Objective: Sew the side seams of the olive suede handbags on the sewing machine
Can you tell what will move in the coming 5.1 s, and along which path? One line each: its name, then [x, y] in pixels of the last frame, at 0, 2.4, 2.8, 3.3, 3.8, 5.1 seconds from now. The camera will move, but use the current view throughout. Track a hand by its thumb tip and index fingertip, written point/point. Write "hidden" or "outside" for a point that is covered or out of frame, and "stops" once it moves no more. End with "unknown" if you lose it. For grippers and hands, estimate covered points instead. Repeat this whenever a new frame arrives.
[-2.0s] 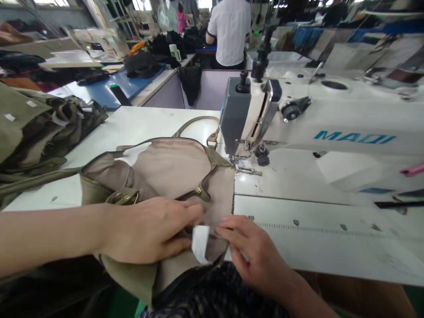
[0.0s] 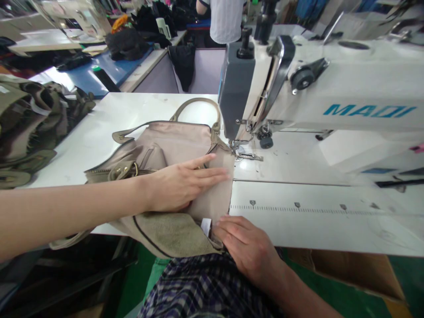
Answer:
olive suede handbag with beige lining: [166, 187] [160, 196] [154, 199] [154, 202] [152, 203] [157, 176]
small white fabric label: [206, 227] [222, 185] [227, 191] [226, 188] [218, 188] [227, 166]
left hand: [193, 194]/[222, 191] [211, 209]/[218, 202] [209, 187]/[228, 168] [200, 188]/[225, 167] [200, 188]/[228, 164] [211, 176]/[206, 177]
right hand: [224, 240]/[210, 231] [239, 187]/[223, 182] [245, 196]/[238, 174] [238, 185]/[231, 175] [234, 190]/[225, 190] [236, 185]/[224, 178]

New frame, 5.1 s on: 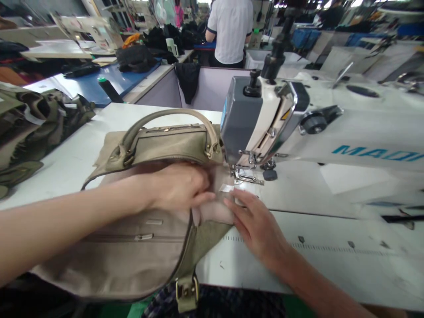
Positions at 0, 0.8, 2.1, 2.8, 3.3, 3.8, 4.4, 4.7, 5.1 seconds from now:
olive suede handbag with beige lining: [149, 201] [144, 212] [151, 199] [164, 180] [168, 158] [173, 145] [7, 231] [62, 263] [51, 272]
left hand: [209, 203]/[203, 202] [213, 287]/[222, 270] [218, 199]/[231, 188] [196, 236]/[223, 220] [207, 193]/[221, 190] [204, 171]/[221, 163] [123, 205]/[111, 225] [145, 141]/[136, 154] [138, 143]/[136, 154]
right hand: [236, 214]/[222, 205] [231, 273]/[218, 270] [237, 262]/[224, 256] [242, 236]/[225, 226] [242, 207]/[226, 193] [243, 207]/[229, 190] [184, 205]/[174, 182] [158, 226]/[154, 211] [141, 220]/[136, 219]

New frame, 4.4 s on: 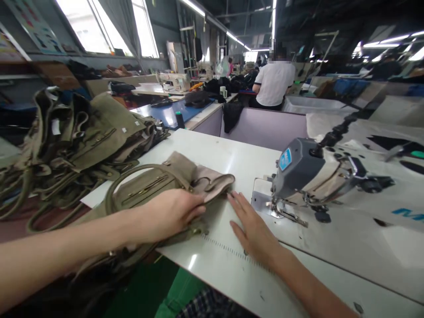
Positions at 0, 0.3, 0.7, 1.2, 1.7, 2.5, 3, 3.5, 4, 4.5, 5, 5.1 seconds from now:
olive suede handbag with beige lining: [156, 203] [166, 235] [169, 236] [174, 234] [182, 226] [177, 222] [188, 220] [202, 208] [193, 232] [191, 235] [193, 238] [194, 238]
left hand: [206, 207]/[196, 219] [218, 165]/[214, 174] [219, 167]/[216, 174] [204, 193]/[208, 172] [217, 245]/[216, 225] [188, 174]/[197, 170] [222, 158]/[213, 148] [220, 147]/[226, 137] [245, 230]/[272, 233] [248, 206]/[263, 191] [260, 214]/[254, 200] [260, 215]/[254, 202]
right hand: [234, 223]/[229, 200] [223, 232]/[217, 219] [223, 221]/[212, 220] [240, 159]/[232, 143] [248, 203]/[248, 187] [209, 260]/[198, 234] [202, 262]/[190, 263] [238, 281]/[221, 276] [233, 261]/[223, 252] [250, 271]/[238, 258] [265, 280]/[247, 263] [264, 281]/[247, 266]

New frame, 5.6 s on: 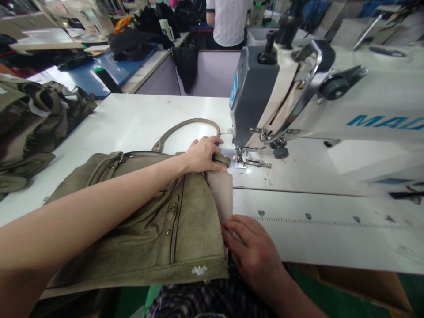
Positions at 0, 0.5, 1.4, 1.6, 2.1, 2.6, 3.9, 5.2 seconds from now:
olive suede handbag with beige lining: [149, 219] [148, 220] [162, 190] [162, 194] [166, 190] [166, 181] [172, 196] [160, 217]
left hand: [225, 171]/[219, 159] [224, 170]/[221, 159] [229, 151]/[227, 143] [230, 153]/[228, 145] [233, 152]/[233, 144] unknown
right hand: [228, 238]/[217, 231] [230, 261]/[217, 232] [235, 212]/[222, 207] [240, 215]/[225, 213] [240, 213]/[226, 208] [241, 207]/[225, 205] [233, 259]/[214, 247] [247, 240]/[233, 239]

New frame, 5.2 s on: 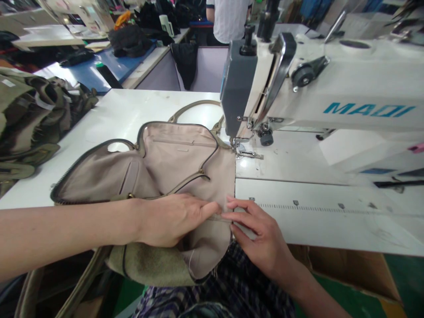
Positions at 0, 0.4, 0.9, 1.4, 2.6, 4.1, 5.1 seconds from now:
olive suede handbag with beige lining: [156, 199] [154, 200] [162, 195] [171, 184] [151, 204] [153, 200] [167, 171]
left hand: [184, 228]/[211, 220] [199, 222]/[218, 218] [196, 202]/[228, 193] [201, 186]/[229, 182] [208, 214]/[220, 210] unknown
right hand: [235, 221]/[221, 218] [233, 219]/[221, 216] [236, 221]/[220, 219] [239, 203]/[224, 202] [229, 185]/[221, 185] [230, 222]/[216, 218] [236, 183]/[220, 178]

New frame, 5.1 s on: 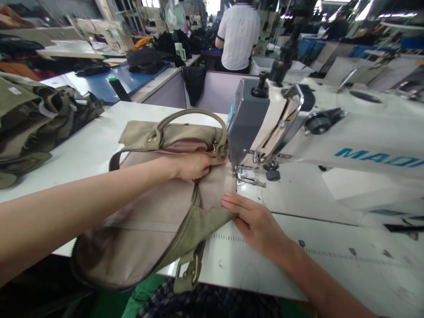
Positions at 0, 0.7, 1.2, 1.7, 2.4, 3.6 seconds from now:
olive suede handbag with beige lining: [162, 196] [159, 208] [162, 212] [168, 189] [178, 161] [135, 203]
left hand: [211, 171]/[226, 167] [193, 273]/[222, 257] [207, 277]/[223, 258] [206, 230]/[222, 219] [218, 190]/[225, 188] [125, 309]/[140, 280]
right hand: [237, 216]/[220, 209] [237, 267]/[222, 266] [241, 268]/[225, 265] [241, 237]/[224, 229] [237, 203]/[228, 189] [243, 205]/[229, 194]

